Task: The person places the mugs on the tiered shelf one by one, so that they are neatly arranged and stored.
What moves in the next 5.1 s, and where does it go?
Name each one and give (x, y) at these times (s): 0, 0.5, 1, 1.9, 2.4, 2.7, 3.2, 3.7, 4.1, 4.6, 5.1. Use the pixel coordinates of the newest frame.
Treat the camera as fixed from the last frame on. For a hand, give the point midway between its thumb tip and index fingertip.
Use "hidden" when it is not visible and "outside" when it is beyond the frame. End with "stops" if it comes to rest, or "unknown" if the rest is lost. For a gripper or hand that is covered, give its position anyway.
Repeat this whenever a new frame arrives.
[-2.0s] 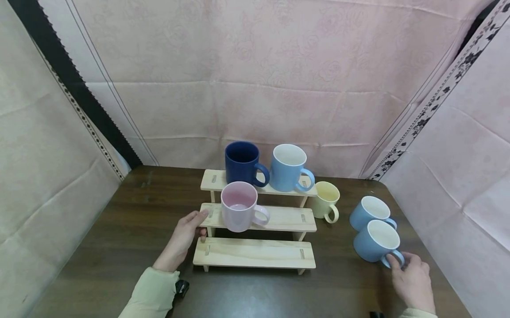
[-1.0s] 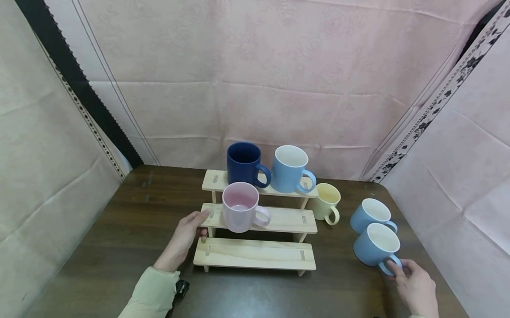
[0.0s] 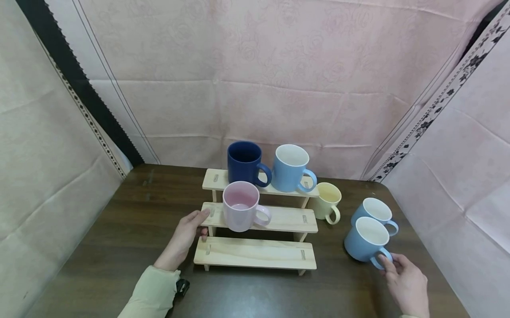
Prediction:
light blue mug: (367, 239) (364, 230) (349, 224) (314, 217) (304, 212) (298, 211) (292, 208) stops
right hand: (382, 255) (380, 248) (366, 240) (333, 230) (323, 224) (317, 222) (309, 219) (307, 219) (306, 220) (310, 223) (321, 229)

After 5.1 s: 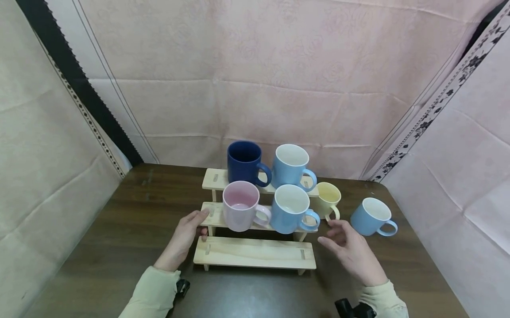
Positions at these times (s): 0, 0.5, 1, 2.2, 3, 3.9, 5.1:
pale yellow mug: (326, 200) (326, 200) (326, 200) (326, 199) (327, 200) (330, 207) (335, 213)
right hand: (321, 229) (338, 228) (341, 222) (333, 213) (332, 216) (338, 221) (343, 227)

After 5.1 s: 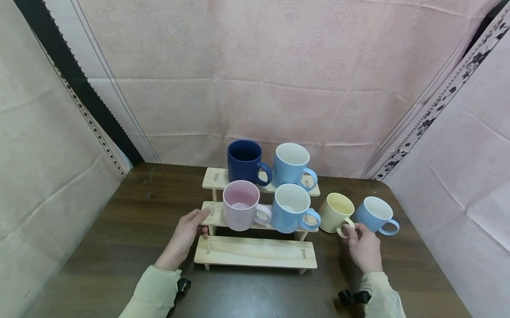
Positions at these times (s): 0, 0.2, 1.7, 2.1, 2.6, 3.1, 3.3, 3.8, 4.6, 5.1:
pale yellow mug: (335, 213) (337, 215) (345, 227) (346, 232) (348, 238) (355, 247) (354, 250) (350, 258) (296, 259) (266, 253)
right hand: (345, 226) (346, 228) (359, 242) (360, 248) (361, 256) (371, 271) (372, 274) (370, 284) (319, 280) (288, 271)

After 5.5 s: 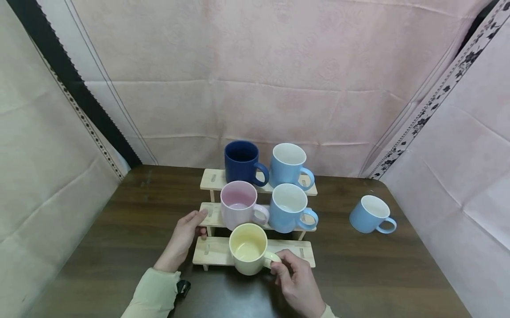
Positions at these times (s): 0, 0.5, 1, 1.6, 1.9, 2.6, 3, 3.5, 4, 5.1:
pale yellow mug: (249, 249) (241, 249) (238, 250) stops
right hand: (269, 266) (261, 265) (257, 266) (253, 265) (253, 264) (311, 256) (363, 232) (393, 229) (391, 227) (386, 228)

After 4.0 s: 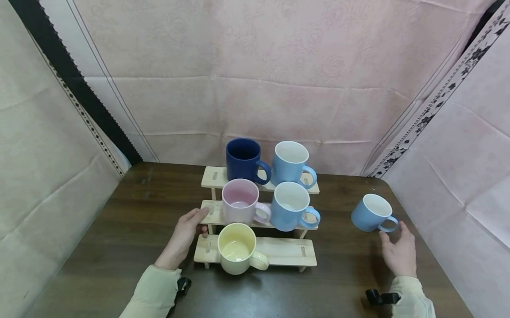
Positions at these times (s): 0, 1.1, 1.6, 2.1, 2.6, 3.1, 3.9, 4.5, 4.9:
light blue mug: (371, 213) (370, 215) (368, 216) (368, 216) (368, 217) (363, 221) (366, 232) (362, 240) (348, 243)
right hand: (393, 226) (388, 227) (382, 230) (378, 230) (377, 232) (378, 235) (383, 250) (382, 260) (369, 264)

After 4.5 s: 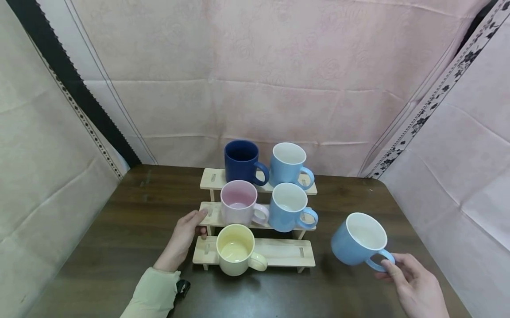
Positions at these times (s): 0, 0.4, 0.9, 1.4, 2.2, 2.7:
light blue mug: (359, 238) (344, 241) (323, 248) (301, 252) (290, 250) (289, 251)
right hand: (379, 259) (367, 263) (346, 268) (324, 269) (311, 264) (309, 263)

